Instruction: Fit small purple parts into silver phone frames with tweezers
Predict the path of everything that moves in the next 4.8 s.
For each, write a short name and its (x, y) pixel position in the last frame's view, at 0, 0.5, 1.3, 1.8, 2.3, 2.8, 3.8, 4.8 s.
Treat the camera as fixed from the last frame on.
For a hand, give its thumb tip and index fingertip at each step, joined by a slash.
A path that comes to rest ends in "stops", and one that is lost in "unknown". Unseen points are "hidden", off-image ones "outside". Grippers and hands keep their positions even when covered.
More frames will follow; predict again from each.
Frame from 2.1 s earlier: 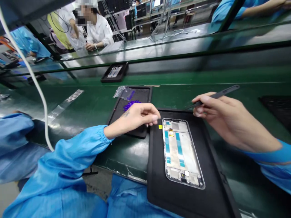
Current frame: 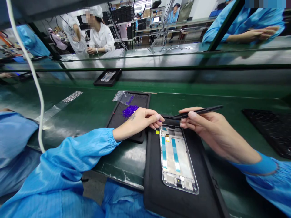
black tweezers: (196, 112) (196, 112) (197, 114) (192, 118) (190, 117) (194, 116) (188, 119) (185, 121)
small purple part: (161, 122) (161, 122) (159, 124) (162, 126) (163, 125) (160, 123) (164, 131) (162, 131)
left hand: (162, 116)/(163, 121) (162, 117)/(164, 121) (160, 122)/(162, 121) (162, 124)/(164, 122) (160, 122)/(164, 120) (159, 123)/(164, 124) (164, 130)/(168, 130) (165, 130)/(170, 130)
right hand: (186, 111)/(180, 111) (186, 111)/(181, 111) (187, 113)/(182, 112) (179, 117)/(175, 117) (179, 115)/(175, 116) (182, 114)/(179, 115) (175, 119)/(174, 125) (173, 121)/(172, 128)

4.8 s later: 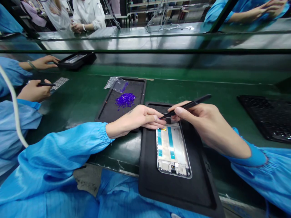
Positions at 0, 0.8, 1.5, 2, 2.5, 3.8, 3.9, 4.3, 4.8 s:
silver phone frame: (173, 147) (174, 142) (178, 144) stops
left hand: (163, 118)/(167, 118) (175, 168)/(165, 171) (186, 178)/(171, 171) (184, 179)/(173, 171) (185, 179)/(172, 171) (182, 179)/(171, 171) (182, 178)/(170, 170) stops
right hand: (172, 108)/(169, 116) (175, 105)/(172, 110) stops

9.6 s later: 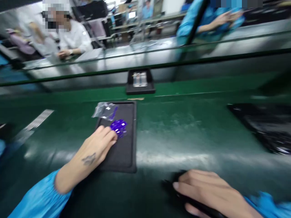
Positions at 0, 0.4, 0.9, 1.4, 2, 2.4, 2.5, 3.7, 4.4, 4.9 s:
black tweezers: (196, 203) (200, 215) (193, 194) (192, 144) (199, 141) (196, 143) (196, 144) (194, 157) (189, 149) (190, 150)
left hand: (116, 139)/(116, 142) (115, 141)/(111, 143) (116, 140)/(114, 141) (116, 140)/(112, 140) (115, 140)/(112, 141) (116, 141)/(113, 141) (115, 141)/(113, 140) (110, 127)/(115, 127) (114, 131)/(120, 130) (115, 131)/(121, 131)
right hand: (190, 206)/(173, 190) outside/(174, 201) (185, 205)/(173, 185) (180, 147)/(174, 140) (190, 144)/(183, 138) (186, 146)/(180, 141) (185, 145)/(180, 141) (177, 163)/(176, 164) (183, 153)/(177, 146) unknown

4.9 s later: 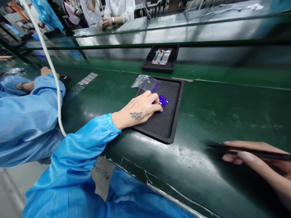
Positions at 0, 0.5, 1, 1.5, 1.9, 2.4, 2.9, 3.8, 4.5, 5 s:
black tweezers: (257, 156) (266, 156) (264, 149) (251, 144) (242, 151) (233, 135) (242, 138) (259, 142) (254, 146) (254, 147)
left hand: (156, 108)/(161, 110) (157, 108)/(160, 110) (159, 108)/(160, 107) (157, 104)/(154, 106) (154, 99)/(152, 102) (154, 103)/(156, 104) (156, 112)/(154, 116) (210, 144)/(211, 142) (210, 133)/(207, 136) (207, 134)/(209, 135)

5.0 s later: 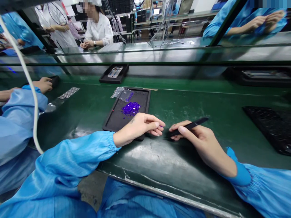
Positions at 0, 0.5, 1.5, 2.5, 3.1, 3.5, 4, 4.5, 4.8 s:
black tweezers: (187, 127) (188, 127) (209, 98) hidden hidden hidden (232, 110) (204, 119) (197, 121)
silver phone frame: (265, 74) (265, 74) hidden hidden hidden (181, 140) (185, 143) stops
black work tray: (260, 76) (260, 76) (260, 76) (244, 68) (216, 111) (187, 154) (192, 156) stops
small purple part: (161, 127) (161, 127) hidden hidden hidden hidden (168, 129) (167, 127) (165, 127)
left hand: (163, 124)/(165, 125) (165, 124)/(165, 125) (163, 128)/(161, 126) (156, 123)/(152, 122) (145, 115)/(143, 109) (167, 121)/(163, 116) (170, 126)/(173, 123) (169, 126)/(170, 124) (167, 126)/(168, 125)
right hand: (176, 126)/(171, 130) (176, 126)/(170, 130) (188, 103)/(184, 103) (216, 70)/(221, 68) unknown

